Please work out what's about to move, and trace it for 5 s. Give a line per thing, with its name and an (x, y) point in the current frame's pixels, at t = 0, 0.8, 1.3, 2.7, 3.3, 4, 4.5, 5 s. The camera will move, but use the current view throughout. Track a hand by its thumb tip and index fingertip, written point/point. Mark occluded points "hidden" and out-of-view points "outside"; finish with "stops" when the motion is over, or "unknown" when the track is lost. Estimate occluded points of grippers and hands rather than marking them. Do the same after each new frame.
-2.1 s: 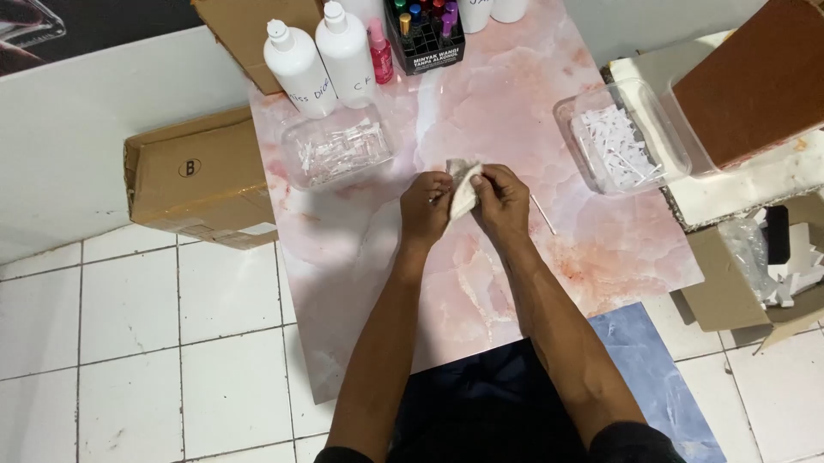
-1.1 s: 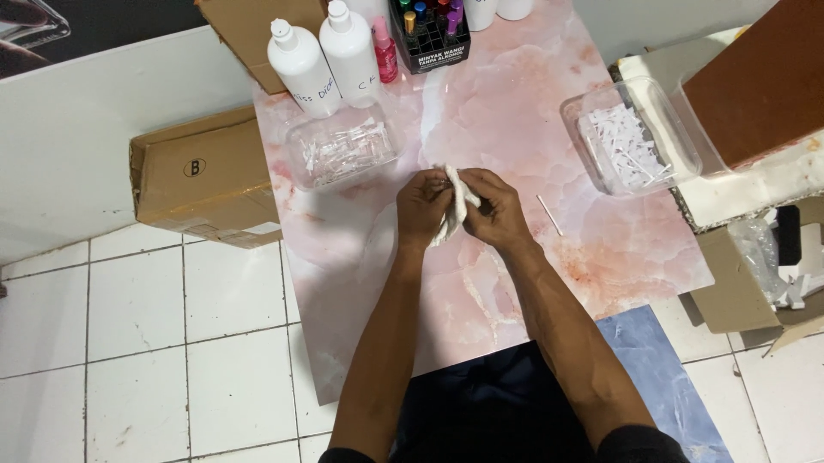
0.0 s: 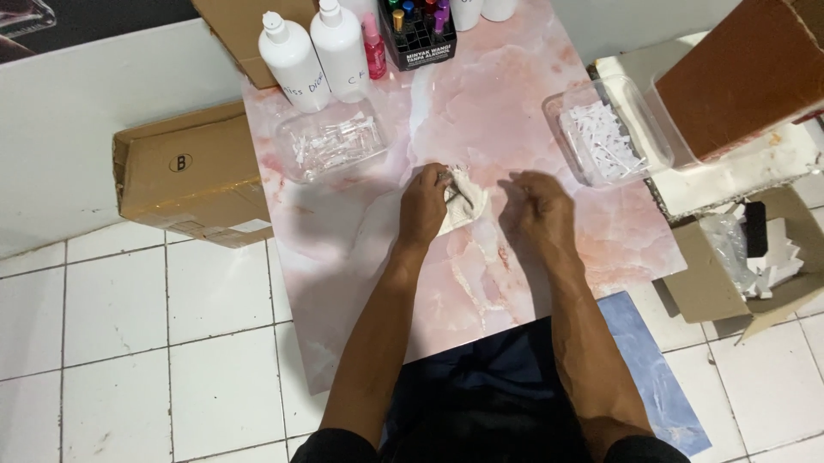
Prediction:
cream cloth: (463, 202) (462, 199) (480, 205) stops
thin white plastic stick: (535, 205) (535, 205) (535, 205) (482, 200) (482, 202) (476, 196) (476, 189) (503, 180)
left hand: (448, 179)/(444, 171) (449, 183)/(445, 178) (464, 196)/(458, 192) (457, 192)/(457, 180) (457, 194)/(463, 181) (458, 196)/(462, 184) (452, 189)/(450, 177) (460, 195)/(458, 182)
right hand: (511, 188)/(505, 184) (472, 224)/(472, 199) (484, 227)/(486, 209) (496, 203)/(491, 202) (494, 204)/(491, 205) (481, 196)/(475, 196) (480, 189)/(476, 193) (496, 183)/(525, 155)

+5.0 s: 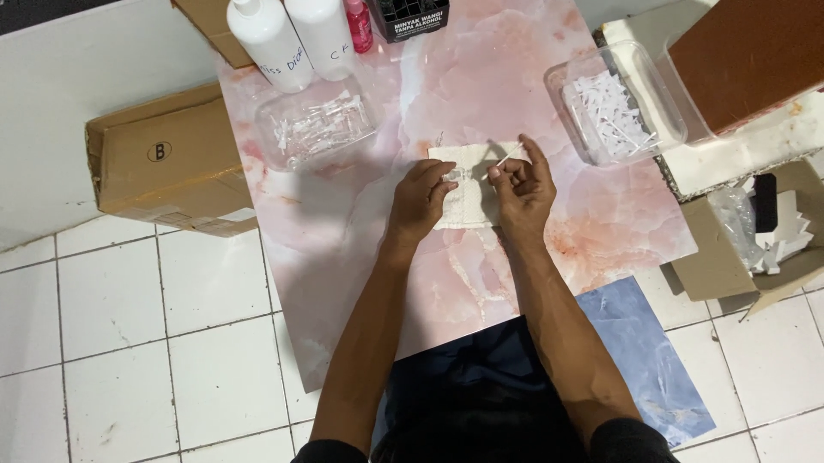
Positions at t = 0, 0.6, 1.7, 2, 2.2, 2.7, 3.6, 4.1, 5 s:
small clear tube: (453, 176) (454, 178) (438, 178) (439, 177) (438, 177) (437, 176) (438, 181) (440, 182) (436, 175)
thin white plastic stick: (501, 163) (489, 167) (457, 180) (456, 177) (453, 182) (458, 180) (455, 184) (462, 183) (464, 179)
left hand: (456, 180)/(453, 166) (456, 182)/(456, 166) (442, 185)/(440, 165) (445, 183)/(442, 168) (441, 180)/(440, 161) (441, 180)/(440, 167) (449, 188)/(445, 171) (448, 189)/(444, 169) (439, 178)/(442, 162)
right hand: (494, 166)/(525, 134) (483, 168)/(511, 146) (461, 179)/(459, 183) (466, 176)/(459, 180) (463, 180)/(458, 184) (462, 181)/(459, 182) (472, 179)/(462, 184) stops

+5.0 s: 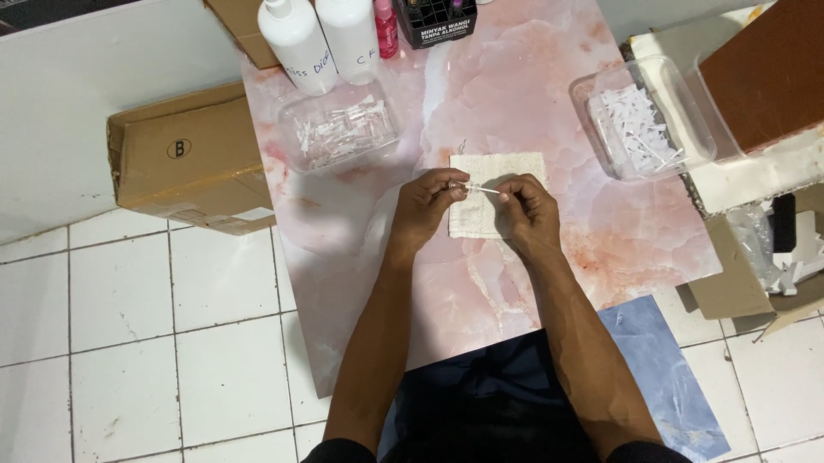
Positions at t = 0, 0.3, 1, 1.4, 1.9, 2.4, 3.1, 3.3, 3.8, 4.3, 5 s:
left hand: (462, 188)/(465, 172) (472, 200)/(474, 171) (470, 194)/(470, 180) (467, 202)/(464, 175) (457, 183)/(470, 188) (464, 200)/(462, 172) (465, 185)/(469, 194) (467, 198)/(468, 180) (457, 194)/(455, 168) (449, 179)/(456, 157) (466, 192)/(469, 186)

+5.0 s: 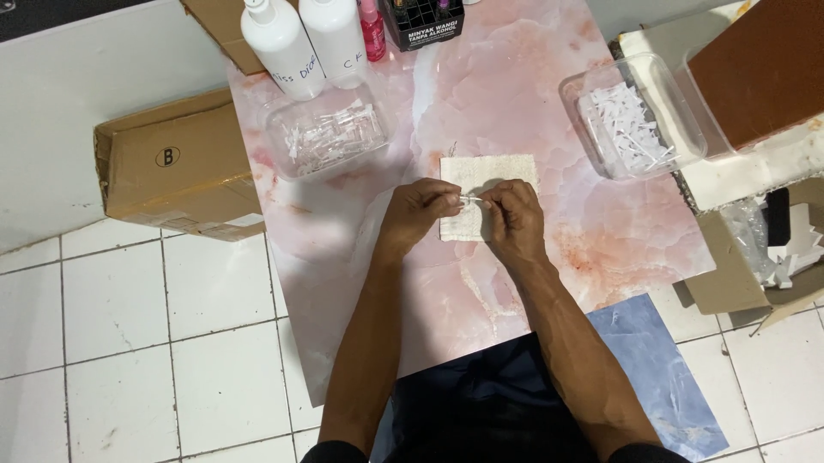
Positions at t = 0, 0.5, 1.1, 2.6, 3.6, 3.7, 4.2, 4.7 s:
left hand: (458, 195)/(460, 189) (454, 193)/(456, 184) (456, 204)/(461, 181) (459, 205)/(467, 172) (462, 204)/(463, 183) (468, 206)/(470, 191) (458, 183)/(462, 196) (452, 203)/(455, 185)

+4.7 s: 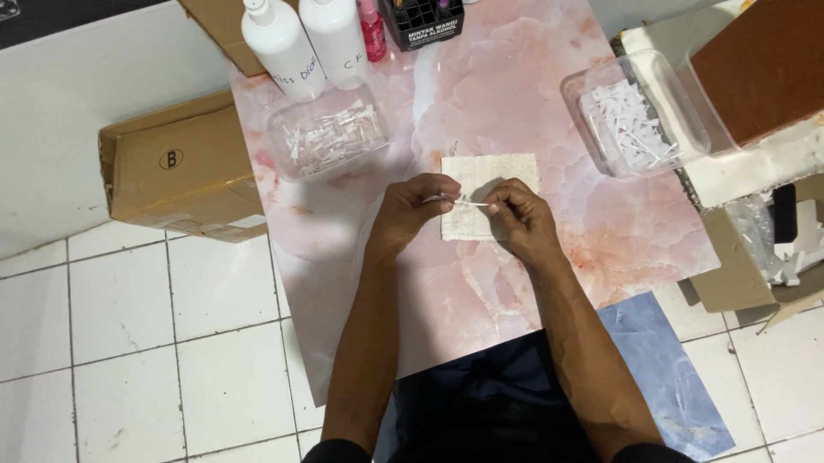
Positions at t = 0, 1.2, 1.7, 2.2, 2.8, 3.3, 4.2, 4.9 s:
left hand: (453, 204)/(455, 186) (458, 204)/(460, 180) (460, 203)/(457, 176) (440, 171)/(459, 189) (462, 205)/(462, 181) (466, 206)/(464, 184) (458, 201)/(461, 185) (464, 198)/(463, 184)

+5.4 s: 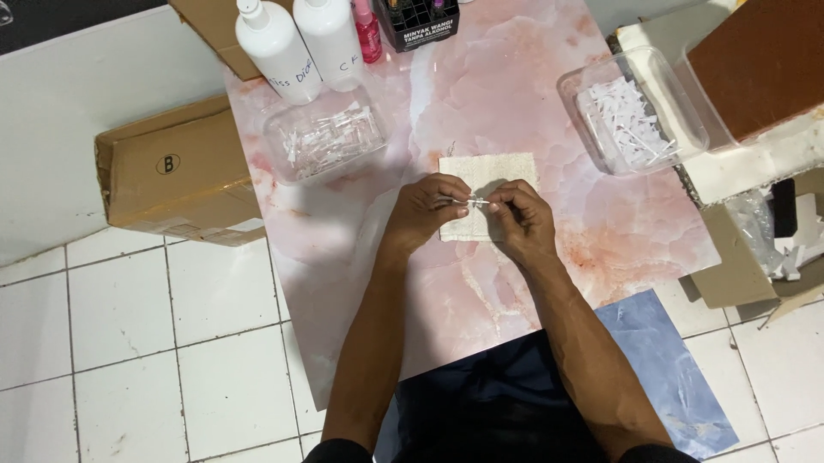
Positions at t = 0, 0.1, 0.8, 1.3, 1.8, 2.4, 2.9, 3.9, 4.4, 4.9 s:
left hand: (469, 211)/(466, 197) (467, 207)/(464, 190) (458, 203)/(459, 186) (466, 206)/(464, 190) (460, 187)/(462, 195) (456, 195)/(462, 166) (461, 196)/(454, 182) (452, 188)/(462, 188) (458, 197)/(456, 178) (452, 184)/(463, 169)

